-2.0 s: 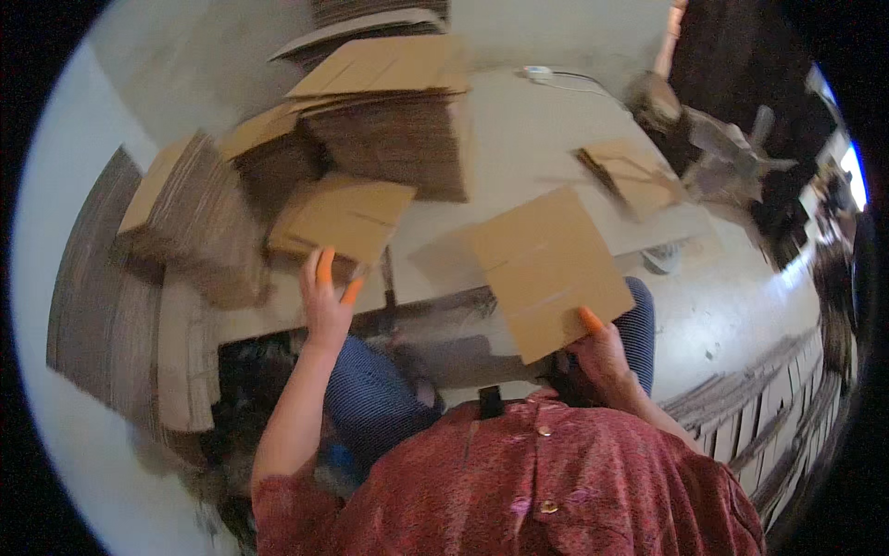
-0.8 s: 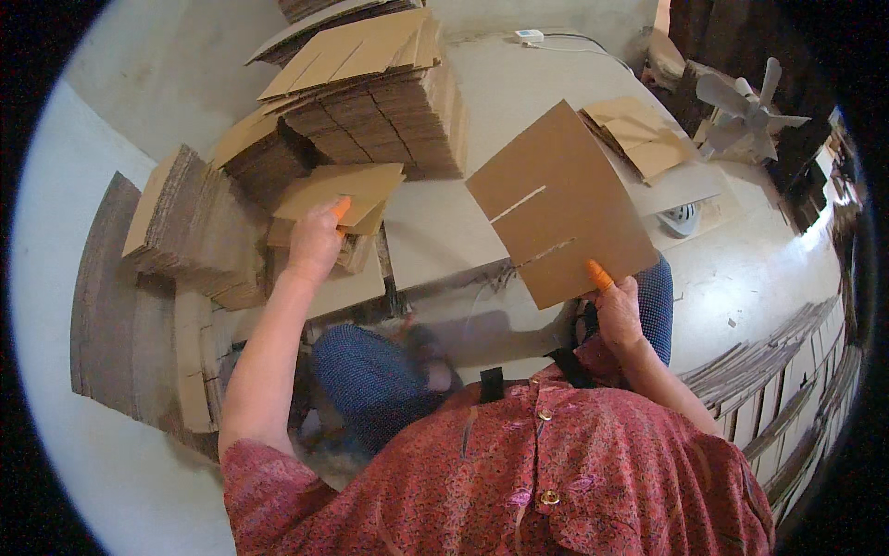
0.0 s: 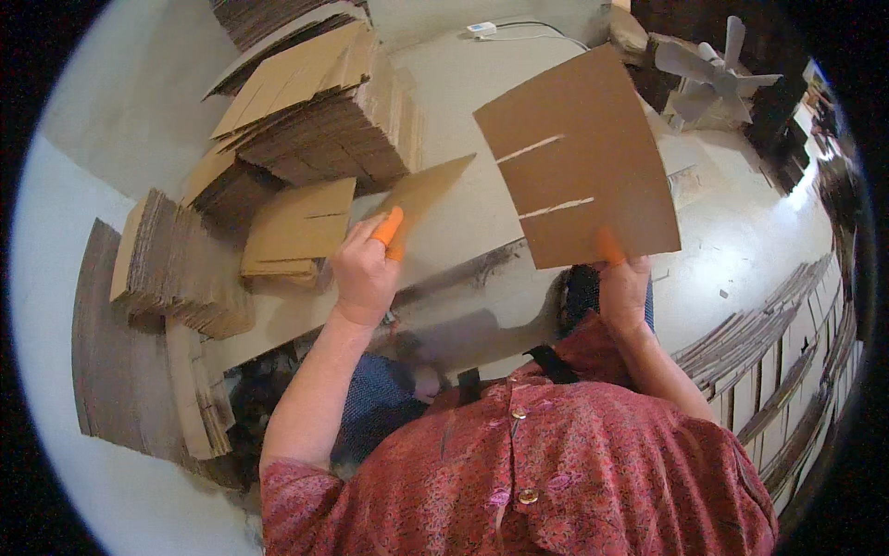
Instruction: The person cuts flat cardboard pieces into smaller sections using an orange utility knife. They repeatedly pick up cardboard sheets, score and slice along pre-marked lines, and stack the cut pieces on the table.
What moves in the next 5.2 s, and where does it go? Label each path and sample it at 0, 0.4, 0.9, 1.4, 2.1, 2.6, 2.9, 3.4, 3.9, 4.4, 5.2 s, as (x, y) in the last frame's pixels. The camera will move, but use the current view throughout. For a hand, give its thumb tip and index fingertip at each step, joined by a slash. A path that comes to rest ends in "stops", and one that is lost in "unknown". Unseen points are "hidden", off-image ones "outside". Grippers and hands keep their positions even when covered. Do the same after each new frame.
large cardboard sheet with two slots: (583, 160) (563, 110) (587, 141) (572, 165) (548, 174) (540, 125) (543, 115) (531, 115) (487, 158) (474, 186) (451, 199)
small cardboard piece with one slot: (424, 195) (449, 196) (443, 223) (277, 226) (273, 209) (447, 216) (474, 205) (480, 208) (481, 212) (488, 201) (509, 247)
left hand: (399, 236)/(396, 215) (433, 214)/(426, 202) (446, 273)/(455, 245) (283, 273)/(272, 252) (265, 246)/(260, 238) (426, 246)/(425, 229) (450, 234)/(449, 227) (455, 238)/(457, 228) (467, 235)/(467, 223) (474, 229)/(470, 224) (314, 282)/(297, 248)
right hand: (607, 236)/(602, 227) (602, 209)/(609, 188) (613, 221)/(613, 206) (607, 235)/(600, 228) (584, 245)/(580, 238) (592, 228)/(597, 203) (600, 207)/(603, 181) (596, 196)/(598, 163) (553, 214)/(550, 210) (529, 236)/(543, 202) (501, 184)/(494, 164)

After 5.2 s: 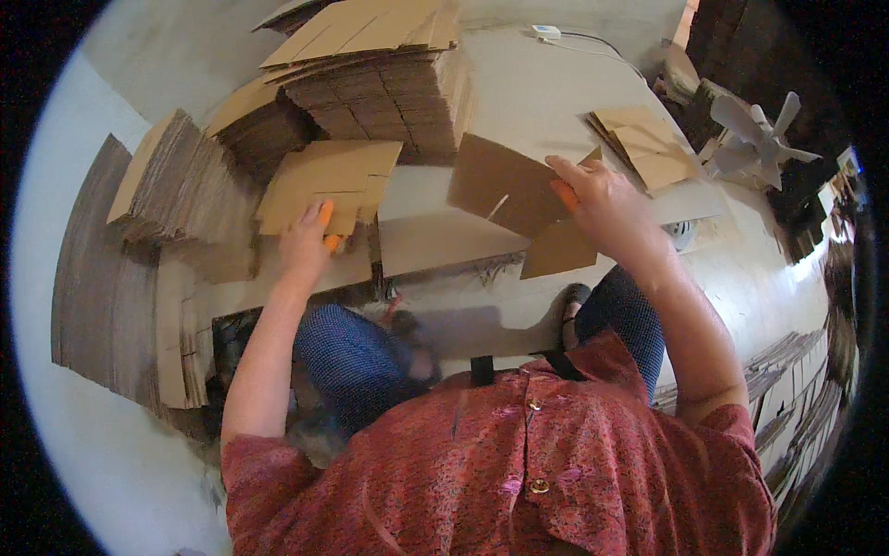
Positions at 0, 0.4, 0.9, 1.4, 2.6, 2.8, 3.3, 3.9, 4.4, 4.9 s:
large cardboard sheet with two slots: (511, 188) (565, 139) (601, 150) (569, 157) (537, 171) (556, 195) (575, 201) (569, 167) (575, 169) (598, 160)
small cardboard piece with one slot: (560, 250) (591, 263) (625, 289) (600, 264) (570, 225) (593, 228) (595, 227) (578, 208) (585, 212) (612, 187)
small cardboard piece with one slot: (333, 183) (385, 158) (479, 201) (517, 201) (497, 172) (524, 191) (550, 178) (549, 132) (558, 133) (582, 125)
left hand: (336, 239)/(325, 200) (349, 201)/(345, 191) (452, 225)/(456, 207) (485, 227)/(494, 204) (507, 206)/(464, 142) (546, 228)/(472, 147) (524, 191)/(484, 135) (508, 217)/(493, 195) (489, 191)/(505, 198) (489, 251)/(496, 252)
right hand: (565, 187)/(561, 165) (657, 181)/(646, 121) (683, 201)/(669, 133) (627, 180)/(602, 127) (540, 197)/(548, 130) (536, 171)/(556, 135) (588, 186)/(579, 156) (609, 145)/(597, 127) (619, 158)/(607, 132) (612, 154)/(601, 131)

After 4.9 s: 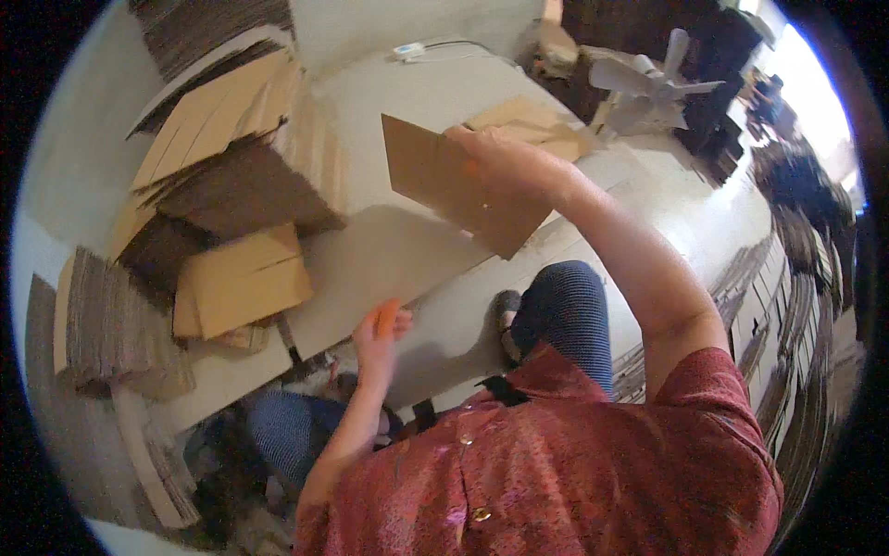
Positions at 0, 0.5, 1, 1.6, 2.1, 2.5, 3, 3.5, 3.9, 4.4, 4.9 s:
large cardboard sheet with two slots: (461, 188) (532, 75) (534, 134) (526, 130) (528, 140) stops
large cardboard sheet with two slots: (208, 122) (208, 122) (208, 122) (208, 122) (208, 122) (211, 118) (318, 188) (434, 252) (433, 232) (422, 208) (436, 212)
small cardboard piece with one slot: (250, 279) (250, 279) (250, 279) (250, 279) (250, 279) (250, 279) (250, 279) (249, 276) (245, 280) (235, 276) (223, 269)
left hand: (389, 307)/(399, 303) (434, 345)/(435, 335) (440, 350)/(441, 342) (444, 358)/(445, 351) (244, 199)/(203, 158) (208, 158)/(210, 137) (323, 297)/(340, 261) (284, 311)/(271, 272) (265, 298)/(260, 280) (253, 289)/(249, 284) (235, 301)/(222, 283)
right hand: (476, 175)/(459, 153) (536, 103)/(521, 73) (510, 164)/(502, 140) (500, 166)/(494, 145) (467, 202)/(466, 177) (431, 274)/(425, 255) (429, 244)/(408, 222) (481, 299)/(475, 295) (483, 294)/(481, 272) (479, 293)/(474, 272) (482, 294)/(481, 266)

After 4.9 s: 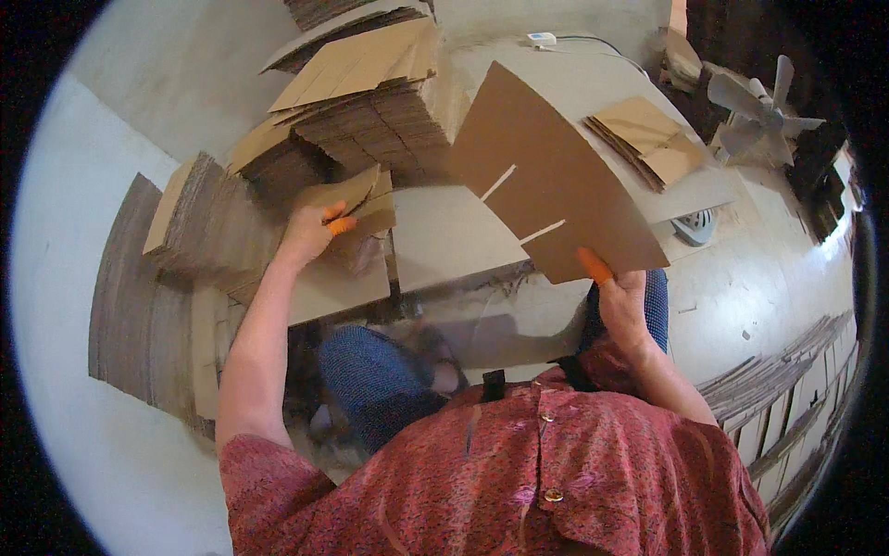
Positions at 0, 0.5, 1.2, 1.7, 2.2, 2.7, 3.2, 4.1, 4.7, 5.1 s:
large cardboard sheet with two slots: (556, 178) (585, 156) (579, 132) (513, 170) (502, 168) (520, 161) (510, 210) (475, 201) (509, 142) (519, 183)
small cardboard piece with one slot: (347, 195) (388, 180) (507, 227) (515, 220) (524, 218) (504, 226) (518, 217) (503, 247) (549, 252) (530, 262)
small cardboard piece with one slot: hidden (350, 212) (350, 212) (350, 212) (350, 212) (350, 212) (350, 212) (330, 224) (399, 213) (464, 230)
left hand: (352, 223)/(343, 207) (371, 215)/(365, 216) (494, 247)/(499, 230) (494, 249)/(498, 237) (500, 245)/(504, 235) (491, 249)/(494, 240) (505, 241)/(507, 235) (358, 257)/(345, 233) (398, 236)/(402, 236) (461, 251)/(464, 233)
right hand: (583, 259)/(587, 234) (607, 254)/(614, 233) (624, 213)/(625, 188) (578, 229)/(577, 229) (568, 226)/(567, 225) (573, 210)/(578, 211) (556, 246)/(559, 238) (547, 198)/(522, 170) (652, 224)/(622, 153) (624, 228)/(590, 168)

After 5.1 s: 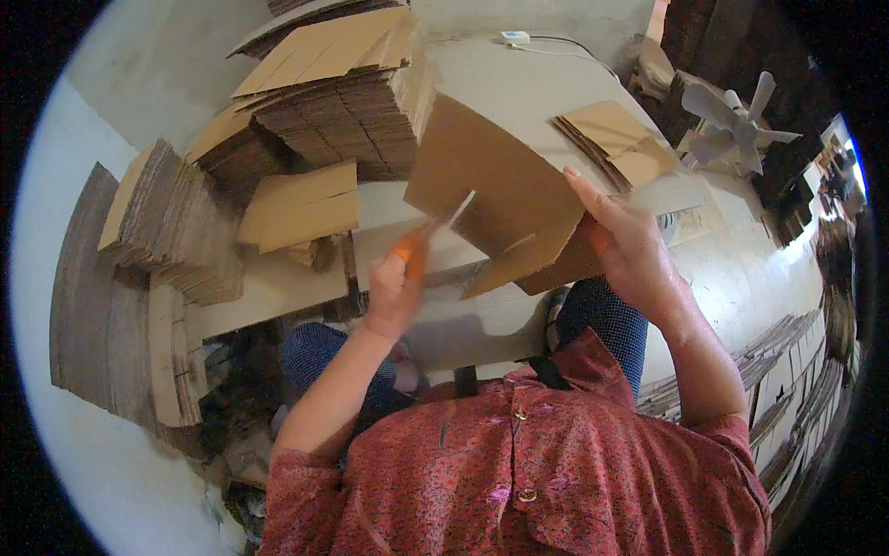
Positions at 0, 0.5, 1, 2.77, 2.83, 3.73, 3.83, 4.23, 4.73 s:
large cardboard sheet with two slots: (493, 181) (478, 167) (456, 166) (621, 134) stops
small cardboard piece with one slot: (503, 264) (499, 244) (506, 233) hidden hidden hidden hidden hidden hidden
small cardboard piece with one slot: (433, 229) (439, 214) (437, 205) hidden hidden hidden hidden hidden hidden
large cardboard sheet with two slots: (322, 51) (322, 51) (322, 51) (322, 51) (322, 51) (322, 51) (322, 51) (322, 58) (473, 135)
left hand: (425, 250)/(428, 231) (426, 239)/(431, 232) (422, 229)/(424, 225) (483, 312)/(487, 298) (482, 313)/(487, 299) (343, 108)/(324, 66) (330, 94)/(326, 58) (319, 78)/(326, 58) (409, 278)/(397, 233)
right hand: (598, 231)/(569, 170) (585, 212)/(551, 157) (573, 214)/(528, 151) (600, 176)/(594, 151) (599, 178)/(593, 156) (587, 177)/(591, 150) (561, 189)/(564, 163) (488, 192)/(478, 175) (546, 208)/(534, 205)

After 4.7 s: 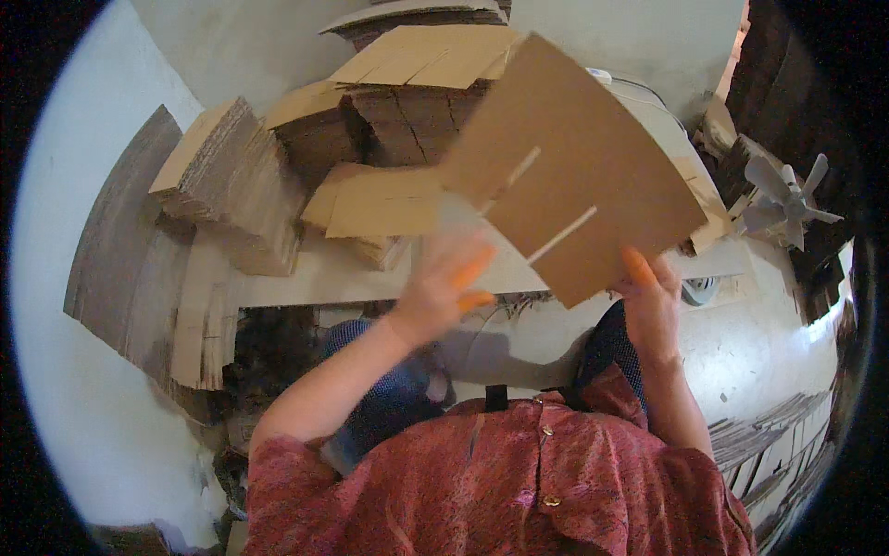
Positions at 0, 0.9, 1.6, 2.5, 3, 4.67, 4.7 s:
large cardboard sheet with two slots: (569, 170) (569, 175) (569, 189) (544, 198) stops
small cardboard piece with one slot: (382, 202) (494, 242) (551, 259) (545, 253) (533, 245) (551, 260) (552, 261)
left hand: (484, 293)/(483, 248) (480, 264)/(481, 248) (520, 276)/(527, 257) (535, 259)/(538, 243) (523, 254)/(528, 245) (387, 250)/(365, 200) (389, 251)/(368, 202)
right hand: (629, 254)/(617, 250) (621, 282)/(627, 257) (630, 276)/(630, 259) (596, 255)/(598, 265) (587, 247)/(591, 257) (584, 221)/(578, 183) (585, 221)/(579, 183)

